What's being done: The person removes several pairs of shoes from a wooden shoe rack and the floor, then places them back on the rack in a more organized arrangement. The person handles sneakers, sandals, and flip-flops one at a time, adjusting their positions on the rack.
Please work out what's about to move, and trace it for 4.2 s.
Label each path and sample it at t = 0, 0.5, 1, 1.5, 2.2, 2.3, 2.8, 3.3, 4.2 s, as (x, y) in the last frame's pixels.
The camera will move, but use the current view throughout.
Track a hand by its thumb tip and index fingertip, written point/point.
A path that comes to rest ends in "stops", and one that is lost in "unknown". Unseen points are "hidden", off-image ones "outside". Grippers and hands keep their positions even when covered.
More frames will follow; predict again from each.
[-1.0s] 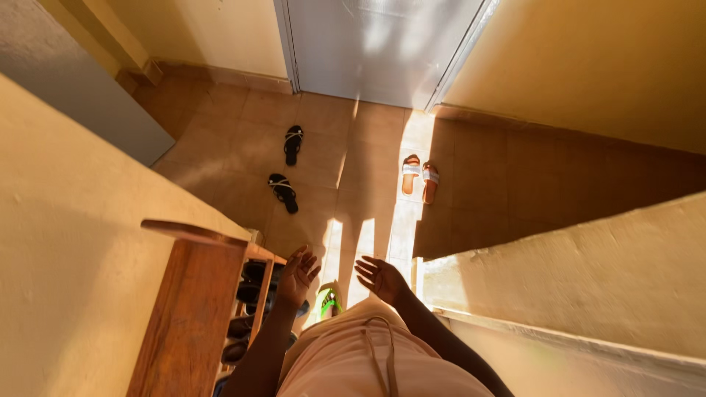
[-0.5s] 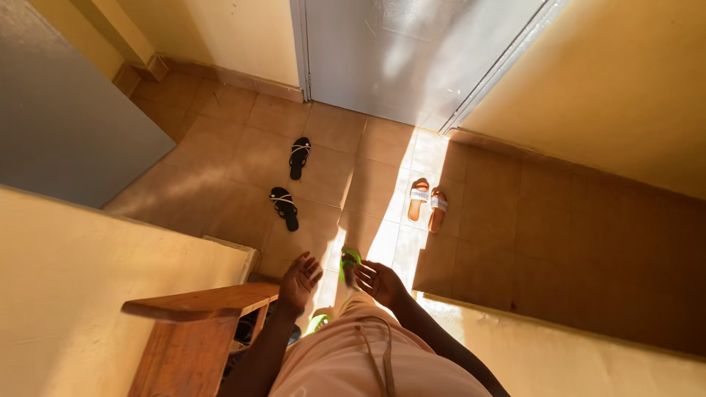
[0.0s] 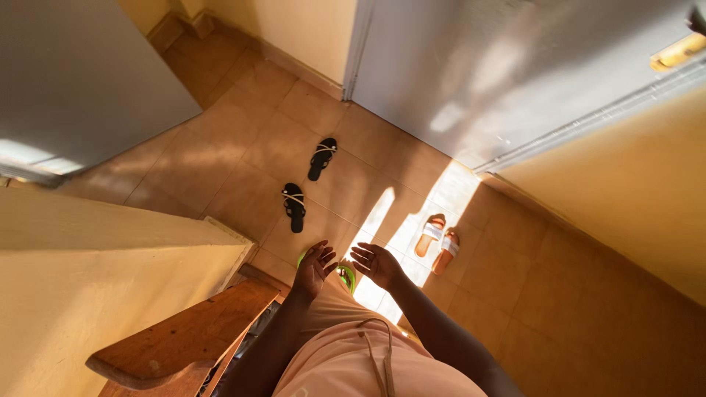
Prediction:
black sandal with cream straps: (295, 206) (295, 206) (295, 206) (295, 202) (301, 197) (300, 194) (278, 189) (289, 197) (305, 308)
left hand: (318, 248)/(323, 242) (273, 192)/(279, 192) (273, 199)/(281, 198) (285, 203)/(290, 209) (288, 196)/(292, 198) (287, 191)/(289, 194) (273, 177)/(271, 182) (270, 171)/(272, 187) (303, 325)/(282, 336)
right hand: (368, 246)/(358, 245) (314, 193)/(310, 198) (310, 196)/(307, 201) (293, 193)/(295, 189) (299, 180)/(302, 184) (301, 176)/(304, 182) (295, 173)/(298, 178) (299, 185)/(295, 180) (313, 296)/(310, 298)

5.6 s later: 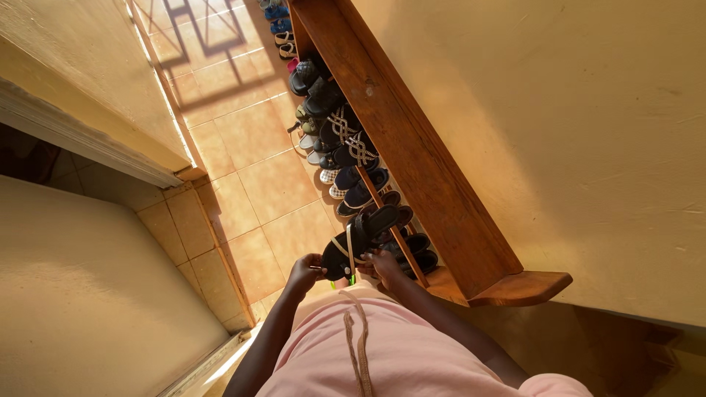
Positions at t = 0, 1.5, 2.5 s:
black sandal with cream straps: (357, 239) (357, 188) (359, 190)
left hand: (325, 268)/(325, 260) (353, 192)/(356, 185) (355, 189)/(349, 182)
right hand: (362, 254)/(359, 253) (378, 187)/(376, 191) (389, 199)/(385, 197)

